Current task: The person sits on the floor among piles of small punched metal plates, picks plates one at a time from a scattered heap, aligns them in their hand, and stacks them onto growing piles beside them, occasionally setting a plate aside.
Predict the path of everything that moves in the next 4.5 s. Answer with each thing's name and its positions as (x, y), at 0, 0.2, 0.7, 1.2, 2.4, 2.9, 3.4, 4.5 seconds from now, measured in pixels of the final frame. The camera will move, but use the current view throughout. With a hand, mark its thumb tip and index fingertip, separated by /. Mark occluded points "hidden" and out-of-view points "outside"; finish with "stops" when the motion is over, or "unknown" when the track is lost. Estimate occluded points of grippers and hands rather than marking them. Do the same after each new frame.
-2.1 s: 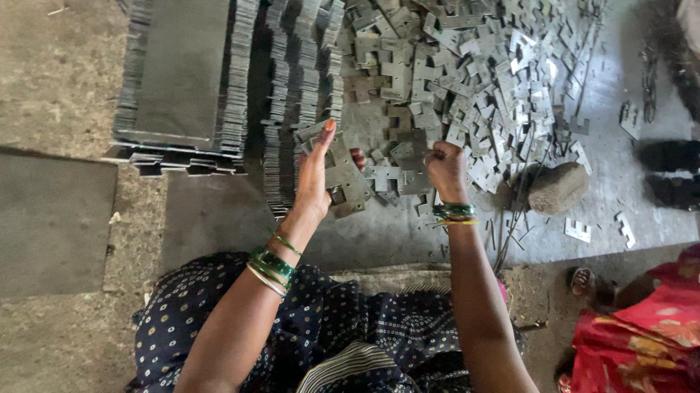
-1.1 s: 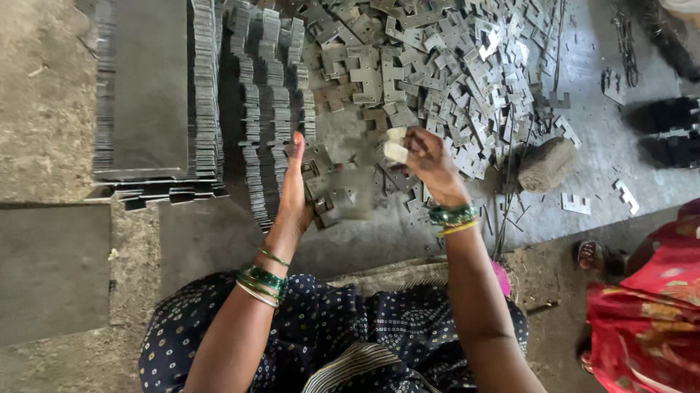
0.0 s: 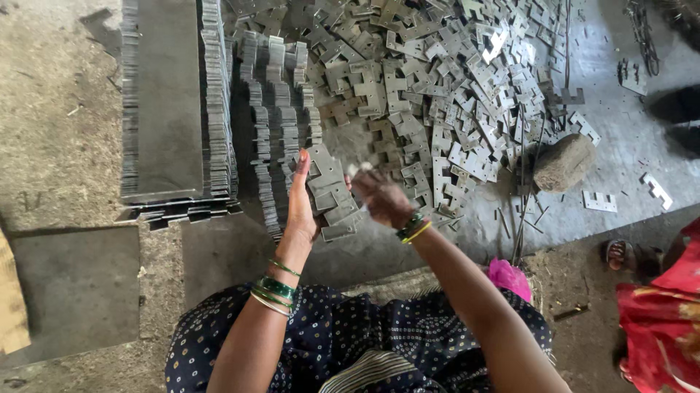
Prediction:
left hand: (301, 156)/(327, 160) (292, 157)/(310, 150) (296, 159)/(308, 156) (294, 159)/(332, 167) (331, 180)/(337, 173) (316, 162)/(329, 163) (308, 159)/(334, 163) (301, 154)/(329, 159)
right hand: (375, 200)/(351, 173) (369, 208)/(351, 190) (403, 170)/(398, 159) (375, 145)/(393, 136) (408, 199)/(413, 180) (409, 205)/(416, 192) (392, 189)/(408, 176) (364, 197)/(373, 184)

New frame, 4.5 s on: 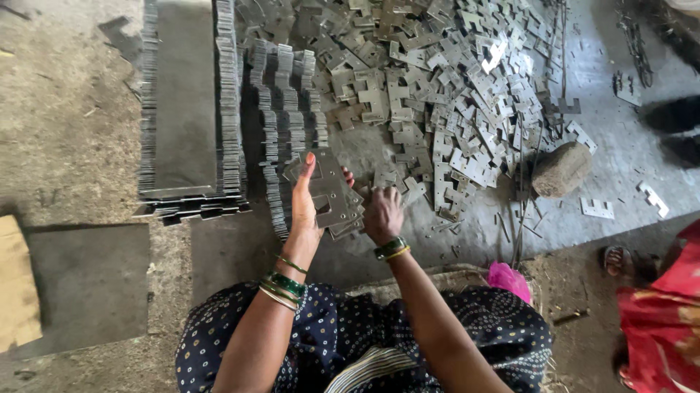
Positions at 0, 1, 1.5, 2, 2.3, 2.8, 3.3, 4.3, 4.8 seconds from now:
thick bunch of notched metal plates: (332, 194) (335, 197) (336, 195) (338, 198) (340, 195) (338, 197) (340, 201) (348, 196) (348, 195)
left hand: (307, 157)/(334, 162) (315, 157)/(346, 166) (316, 158)/(338, 162) (322, 159)/(341, 164) (309, 158)/(340, 164) (318, 158)/(343, 166) (319, 158)/(351, 166) (314, 161)/(317, 152) (316, 162)/(335, 164)
right hand: (367, 201)/(375, 188) (393, 199)/(406, 191) (413, 193)/(417, 186) (435, 175)/(433, 169) (400, 173)/(400, 164) (387, 190)/(396, 185) (412, 194)/(396, 176) (408, 217)/(391, 205) (422, 181)/(424, 163)

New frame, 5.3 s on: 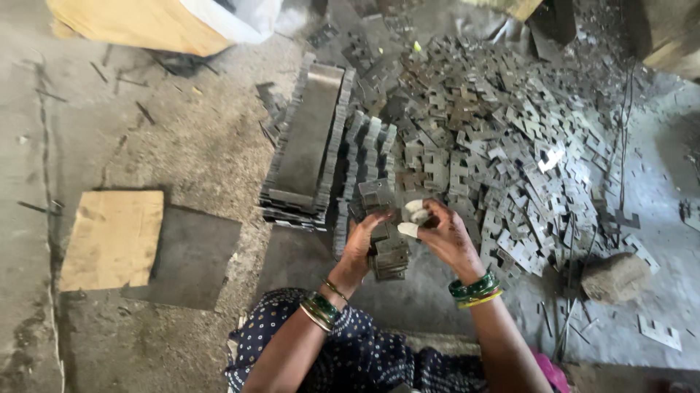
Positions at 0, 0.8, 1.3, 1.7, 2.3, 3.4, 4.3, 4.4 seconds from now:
thick bunch of notched metal plates: (384, 231) (324, 175) (292, 164) (291, 168) (291, 171) (299, 168) (323, 77) (327, 76)
left hand: (383, 213)/(391, 209) (323, 197)/(321, 167) (227, 122)/(268, 128) (248, 124)/(274, 126) (294, 112)/(294, 109) (259, 125)/(271, 139) (322, 210)/(301, 211) (313, 213)/(293, 214)
right hand: (405, 227)/(408, 212) (318, 193)/(350, 144) (305, 190)/(337, 144) (307, 195)/(334, 147) (309, 192)/(320, 156) (303, 193)/(323, 145) (323, 104)/(333, 75) (330, 103)/(335, 74)

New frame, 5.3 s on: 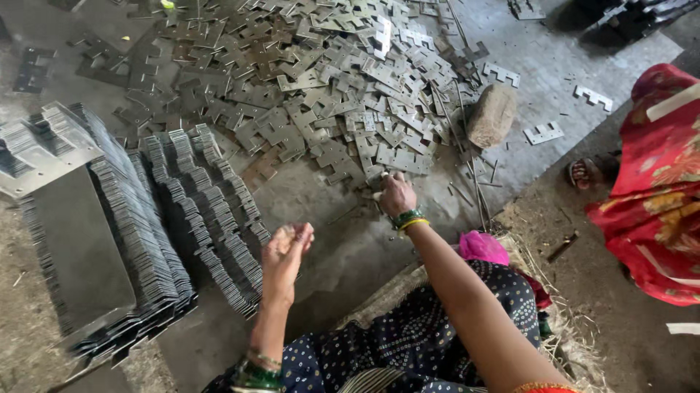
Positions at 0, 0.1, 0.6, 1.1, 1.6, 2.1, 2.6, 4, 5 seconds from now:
small bunch of notched metal plates: hidden hidden (322, 245) (307, 244) (307, 240) (311, 243) (318, 244) (317, 244) (304, 233)
left hand: (307, 228)/(309, 228) (317, 235)/(316, 236) (287, 222)/(323, 223) (298, 224)/(304, 222) (303, 227)/(308, 227) (287, 223)/(320, 229) (311, 233)/(313, 225) (286, 220)/(323, 221) (264, 219)/(305, 210)
right hand: (375, 193)/(382, 176) (375, 198)/(388, 174) (364, 189)/(374, 183) (363, 216)/(357, 199) (399, 185)/(392, 167) (388, 208)/(369, 195) (397, 199)/(391, 187) (342, 176)/(346, 152) (349, 198)/(354, 180)

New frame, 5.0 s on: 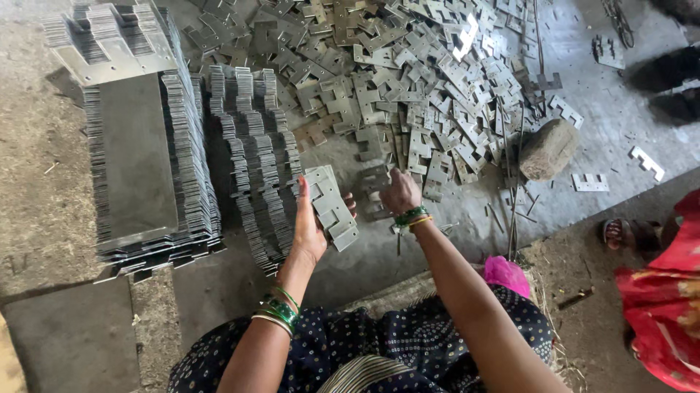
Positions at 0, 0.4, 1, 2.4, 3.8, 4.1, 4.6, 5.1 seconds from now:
small bunch of notched metal plates: (330, 207) (332, 210) (327, 212) (334, 226) (343, 219) (340, 222) (337, 215) (333, 214)
left hand: (297, 182)/(337, 186) (305, 185)/(337, 188) (308, 187)/(333, 189) (335, 200)/(327, 206) (320, 183)/(333, 185) (316, 180)/(348, 195) (297, 181)/(341, 183) (292, 181)/(339, 187)
right hand: (379, 187)/(389, 171) (375, 169)/(379, 155) (371, 162)/(382, 157) (427, 153)/(425, 127) (395, 199)/(403, 181) (384, 190)/(397, 183) (423, 191)/(417, 178) (416, 193)/(409, 181)

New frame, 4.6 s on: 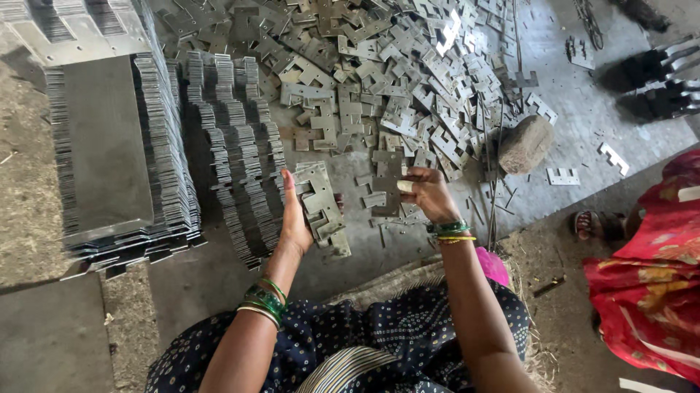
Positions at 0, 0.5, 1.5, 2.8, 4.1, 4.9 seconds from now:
left hand: (280, 174)/(325, 176) (275, 173)/(323, 180) (275, 173)/(326, 184) (287, 177)/(326, 178) (293, 174)/(333, 184) (307, 176)/(330, 186)
right hand: (407, 185)/(401, 172) (400, 187)/(393, 174) (369, 205)/(387, 190) (403, 191)/(411, 181) (403, 199)/(437, 178) (414, 207)/(420, 199)

